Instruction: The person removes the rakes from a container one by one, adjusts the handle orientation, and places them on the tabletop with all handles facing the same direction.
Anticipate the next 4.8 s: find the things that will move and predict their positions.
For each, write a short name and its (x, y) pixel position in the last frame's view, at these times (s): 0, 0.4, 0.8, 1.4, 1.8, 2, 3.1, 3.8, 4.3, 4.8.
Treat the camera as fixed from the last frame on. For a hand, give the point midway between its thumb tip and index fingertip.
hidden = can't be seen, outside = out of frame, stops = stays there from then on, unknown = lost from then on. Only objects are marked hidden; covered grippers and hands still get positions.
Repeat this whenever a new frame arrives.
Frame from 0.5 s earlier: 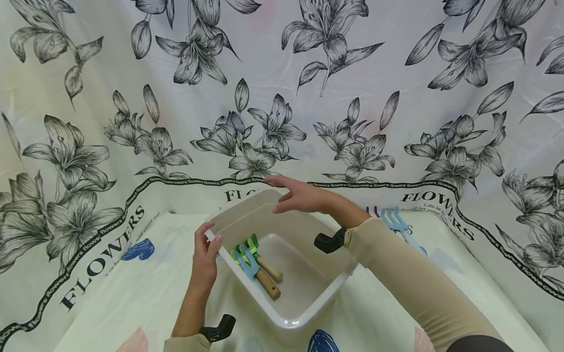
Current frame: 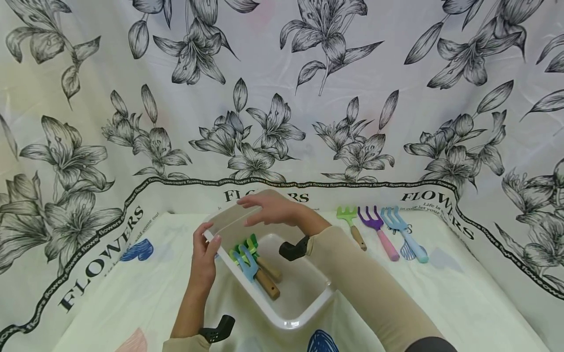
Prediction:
dark green rake with pale wooden handle: (263, 260) (263, 260) (263, 260) (257, 252) (257, 245) (257, 240) (266, 212) (303, 185) (345, 196) (381, 208)
right hand: (233, 214) (238, 230) (245, 254) (246, 271) (246, 251) (249, 244) (266, 194) (318, 174) (360, 193) (394, 209)

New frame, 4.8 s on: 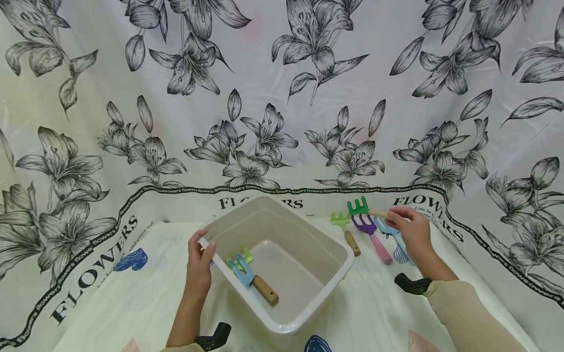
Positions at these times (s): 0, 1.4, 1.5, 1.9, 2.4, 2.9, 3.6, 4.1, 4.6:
dark green rake with pale wooden handle: (373, 212) (426, 240) (427, 241) (421, 240) (416, 234) stops
right hand: (385, 212) (443, 250) (444, 253) (436, 256) (432, 253) (428, 234) (382, 191) (333, 180) (288, 179)

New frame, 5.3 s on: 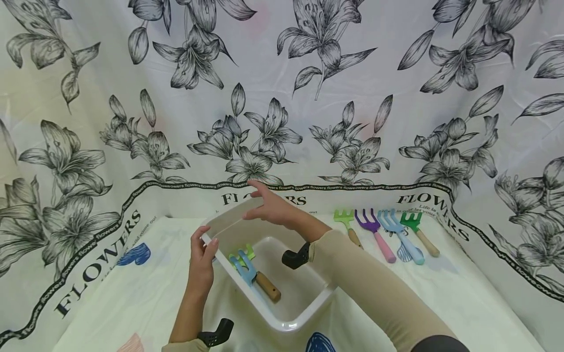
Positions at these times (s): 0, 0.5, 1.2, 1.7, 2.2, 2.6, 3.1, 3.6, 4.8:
lime green rake with brown wooden handle: (257, 274) (257, 274) (257, 274) (261, 267) (259, 248) (261, 239) (261, 229) (275, 213) (346, 213)
right hand: (239, 197) (231, 233) (245, 285) (245, 277) (252, 249) (254, 229) (258, 217) (277, 206) (357, 220)

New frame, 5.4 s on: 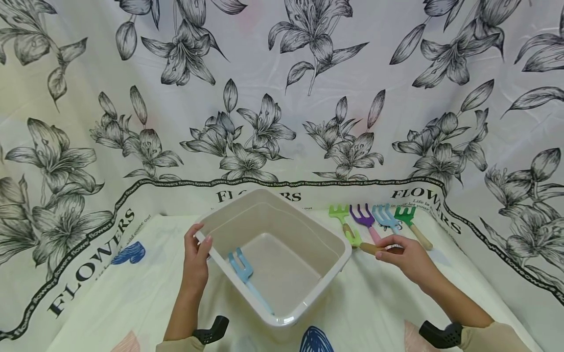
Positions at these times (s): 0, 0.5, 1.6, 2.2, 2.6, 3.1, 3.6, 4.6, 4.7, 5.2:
lime green rake with brown wooden handle: (364, 245) (370, 267) (355, 271) stops
light blue plastic rake: (248, 281) (248, 281) (248, 281) (248, 281) (248, 281) (248, 281) (248, 281) (248, 277) (250, 275) (252, 268)
right hand: (371, 253) (382, 286) (372, 283) (346, 219) (297, 207) (250, 212) (219, 240) (236, 288) (239, 286) (240, 268)

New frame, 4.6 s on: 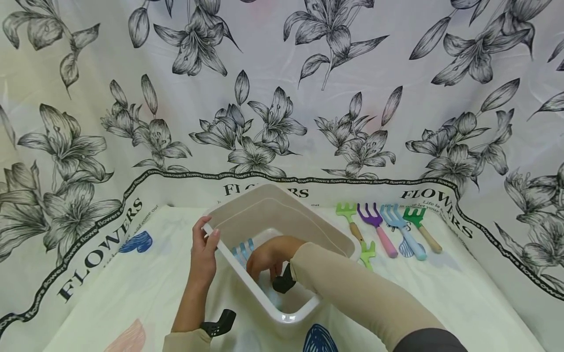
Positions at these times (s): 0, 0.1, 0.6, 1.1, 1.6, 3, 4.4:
light blue plastic rake: (255, 273) (256, 270) (259, 264) (268, 241) (266, 228) (339, 204) (396, 268)
right hand: (243, 283) (245, 281) (247, 263) (252, 243) (262, 231) (336, 212) (394, 276)

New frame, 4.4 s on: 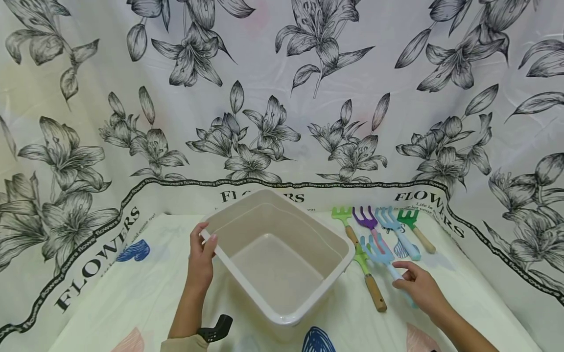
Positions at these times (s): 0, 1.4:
light blue plastic rake: (390, 268) (401, 296)
right hand: (389, 275) (400, 306)

